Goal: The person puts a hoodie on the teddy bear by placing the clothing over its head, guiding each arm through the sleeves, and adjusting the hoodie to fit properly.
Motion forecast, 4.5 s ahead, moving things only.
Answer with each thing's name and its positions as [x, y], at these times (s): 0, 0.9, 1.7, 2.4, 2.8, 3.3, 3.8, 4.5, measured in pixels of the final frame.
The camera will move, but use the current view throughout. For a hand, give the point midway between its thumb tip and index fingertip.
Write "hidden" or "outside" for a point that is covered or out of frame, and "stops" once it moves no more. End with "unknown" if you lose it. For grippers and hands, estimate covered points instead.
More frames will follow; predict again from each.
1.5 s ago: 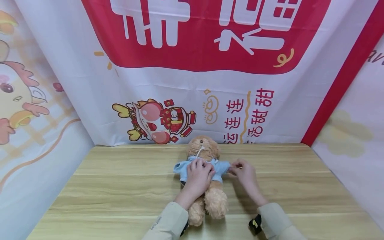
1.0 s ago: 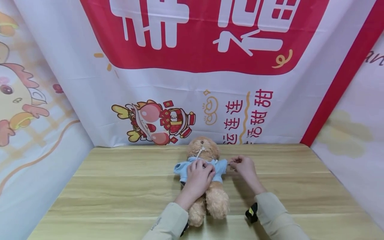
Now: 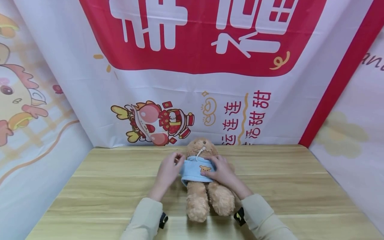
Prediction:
left hand: [182, 158] [179, 166] [182, 170] [182, 165] [184, 169] [176, 162] [181, 165] [174, 159]
right hand: [199, 165] [188, 175] [193, 176] [196, 179] [194, 178] [194, 179] [194, 179] [197, 182]

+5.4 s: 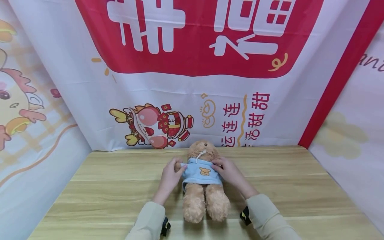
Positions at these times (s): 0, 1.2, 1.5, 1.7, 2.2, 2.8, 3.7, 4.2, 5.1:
left hand: [182, 164] [182, 166] [179, 165] [180, 164] [182, 166] [179, 167] [178, 171] [177, 167] [175, 166]
right hand: [207, 164] [217, 169] [219, 167] [220, 165] [223, 171] [225, 169] [221, 169] [220, 168] [219, 164]

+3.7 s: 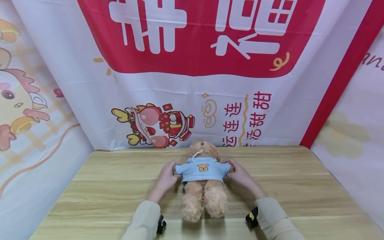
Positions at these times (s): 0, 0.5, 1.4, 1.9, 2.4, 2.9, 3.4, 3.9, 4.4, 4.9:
left hand: [179, 170] [178, 167] [177, 165] [178, 165] [189, 176] [189, 181] [186, 181] [182, 183] [182, 188] unknown
right hand: [222, 169] [221, 167] [220, 164] [217, 164] [210, 174] [214, 178] [215, 180] [218, 180] [220, 184] unknown

